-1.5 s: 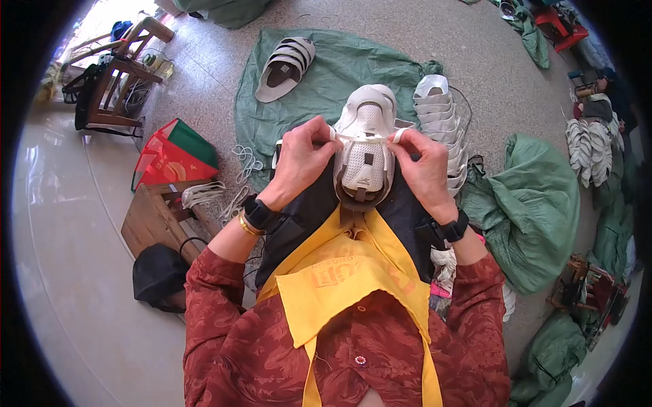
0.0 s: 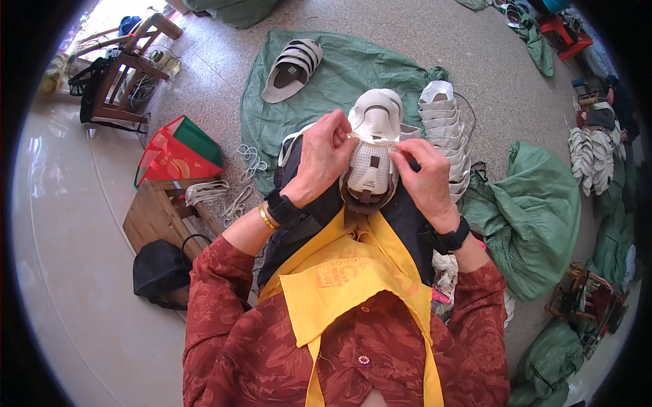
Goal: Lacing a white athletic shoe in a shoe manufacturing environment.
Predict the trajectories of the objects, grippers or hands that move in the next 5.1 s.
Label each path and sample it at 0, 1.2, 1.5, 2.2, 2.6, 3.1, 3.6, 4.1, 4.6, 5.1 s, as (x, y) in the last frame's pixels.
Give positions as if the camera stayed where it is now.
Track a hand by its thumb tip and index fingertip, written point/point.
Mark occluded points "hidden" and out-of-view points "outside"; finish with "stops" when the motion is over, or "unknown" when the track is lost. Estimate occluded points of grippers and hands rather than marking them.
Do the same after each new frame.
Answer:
white shoelace: (373, 141) (374, 142) (373, 141) (304, 131) (305, 131) (396, 136) (397, 137) (373, 151) stops
left hand: (356, 138)/(345, 133) (357, 153)/(354, 138) (358, 154)/(353, 138) (358, 152)/(353, 141) (356, 148)/(352, 140) (371, 157)/(368, 150) (382, 164)/(378, 155) (199, 123)/(202, 139) (321, 143)/(314, 140) (360, 144)/(351, 138)
right hand: (394, 154)/(400, 145) (399, 159)/(396, 153) (399, 158)/(396, 151) (364, 151)/(368, 147) (372, 146)/(376, 146) (439, 133)/(435, 140) (438, 126)/(429, 136) (525, 211)/(523, 213) (431, 178)/(429, 168) (402, 162)/(407, 156)

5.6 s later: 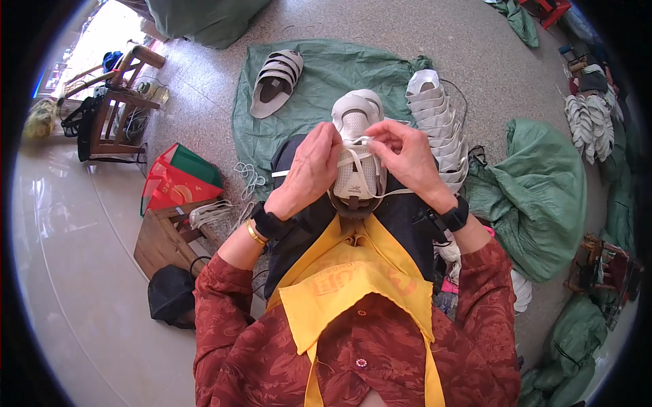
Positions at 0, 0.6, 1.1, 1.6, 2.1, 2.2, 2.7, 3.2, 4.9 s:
left hand: (338, 144)/(336, 142) (341, 148)/(337, 138) (337, 151)/(336, 138) (336, 148)/(333, 136) (337, 138)/(334, 129) (333, 141)/(332, 131) (336, 152)/(336, 144) (342, 153)/(334, 149) (318, 165)/(306, 164)
right hand: (373, 141)/(370, 137) (385, 167)/(394, 167) (386, 203)/(392, 197) (383, 186)/(386, 184) (387, 186)/(392, 185) (388, 185)/(393, 184) (416, 205)/(420, 208) (391, 164)/(393, 152) (396, 177)/(399, 175)

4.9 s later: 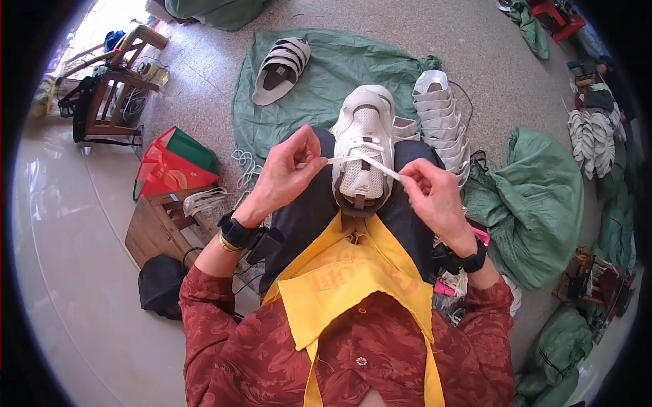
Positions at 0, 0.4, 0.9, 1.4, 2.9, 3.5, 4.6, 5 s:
left hand: (324, 160)/(312, 157) (319, 161)/(306, 158) (297, 162)/(290, 159) (211, 166)/(205, 167) (234, 163)/(232, 169) (329, 159)/(325, 160) (339, 144)/(334, 145) (339, 149)/(333, 148)
right hand: (403, 178)/(406, 176) (414, 176)/(416, 171) (450, 180)/(449, 173) (504, 201)/(501, 193) (484, 182)/(473, 177) (403, 152)/(400, 132) (394, 155)/(398, 149) (394, 156)/(398, 149)

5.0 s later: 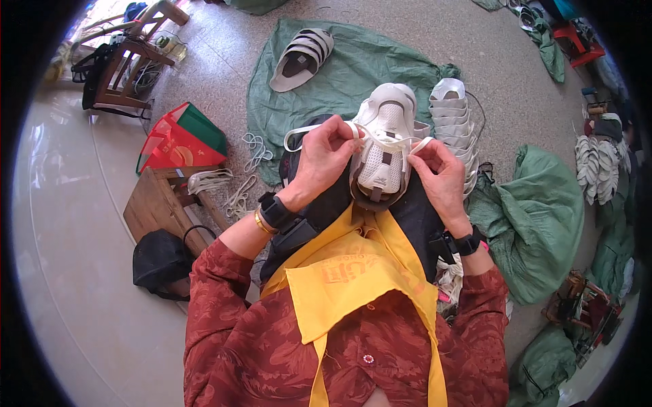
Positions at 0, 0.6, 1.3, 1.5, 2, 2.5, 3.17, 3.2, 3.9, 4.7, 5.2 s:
white shoelace: (385, 141) (385, 143) (387, 144) (387, 143) (325, 127) (370, 139) (411, 148) (411, 147) (386, 155) stops
left hand: (358, 141)/(353, 140) (360, 142)/(352, 138) (368, 157)/(358, 144) (363, 160)/(361, 143) (360, 158)/(361, 145) (357, 150)/(357, 142) (393, 173)/(394, 166) (391, 173)/(393, 166) (330, 169)/(329, 170) (321, 170)/(315, 173) (220, 150)/(217, 159)
right hand: (411, 155)/(415, 149) (412, 157)/(421, 151) (411, 167)/(409, 152) (408, 168)/(405, 159) (373, 154)/(375, 149) (377, 151)/(381, 150) (454, 157)/(452, 164) (456, 155)/(453, 162) (465, 189)/(462, 196) (463, 190)/(460, 197) (482, 193)/(480, 199)

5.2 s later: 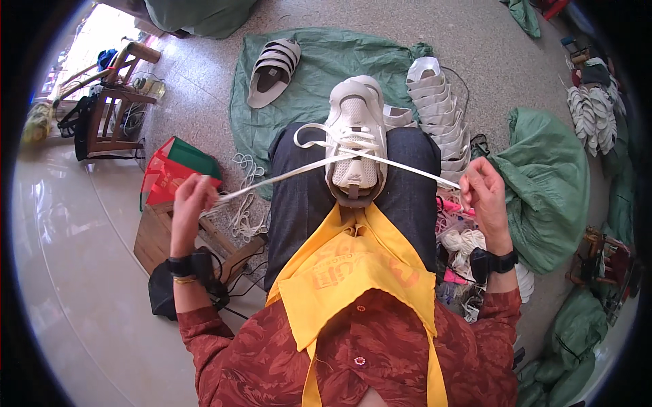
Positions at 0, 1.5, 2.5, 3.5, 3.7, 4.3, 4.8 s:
left hand: (206, 177)/(206, 185) (333, 155)/(322, 158) (343, 160)/(332, 156) (331, 168)/(320, 161) (321, 165)/(309, 161) (317, 159)/(305, 156) (318, 158)/(309, 156)
right hand: (470, 167)/(469, 174) (513, 198)/(512, 203) (373, 149)/(377, 138) (379, 141)/(382, 139) (390, 152)/(394, 151) (400, 162)/(405, 166) (406, 171)/(411, 176)

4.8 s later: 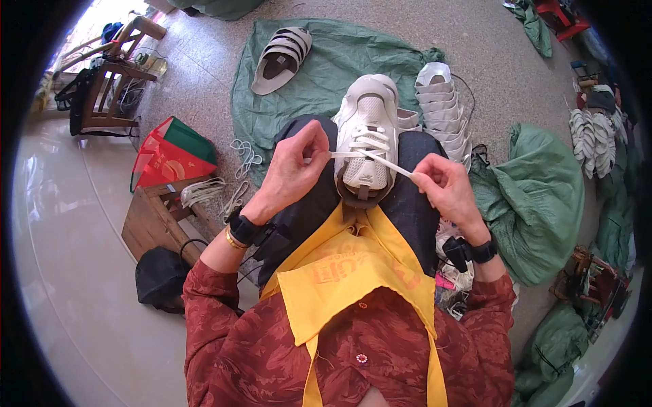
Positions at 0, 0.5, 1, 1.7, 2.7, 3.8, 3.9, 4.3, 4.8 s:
white shoelace: (367, 150) (367, 149) (360, 155) (389, 151) (382, 136) stops
left hand: (327, 153)/(319, 150) (331, 161)/(321, 155) (338, 163)/(330, 161) (352, 164)/(347, 164) (356, 162)/(348, 156) (359, 163)/(356, 154) (359, 162)/(355, 153) (360, 156)/(356, 149) (358, 153)/(354, 147)
right hand: (414, 175)/(418, 181) (429, 168)/(430, 168) (366, 132)/(362, 130) (458, 164)/(465, 176) (388, 160)/(394, 159) (386, 163)/(390, 162) (384, 160)/(387, 160) (382, 156)/(382, 155) (379, 155)/(380, 153)

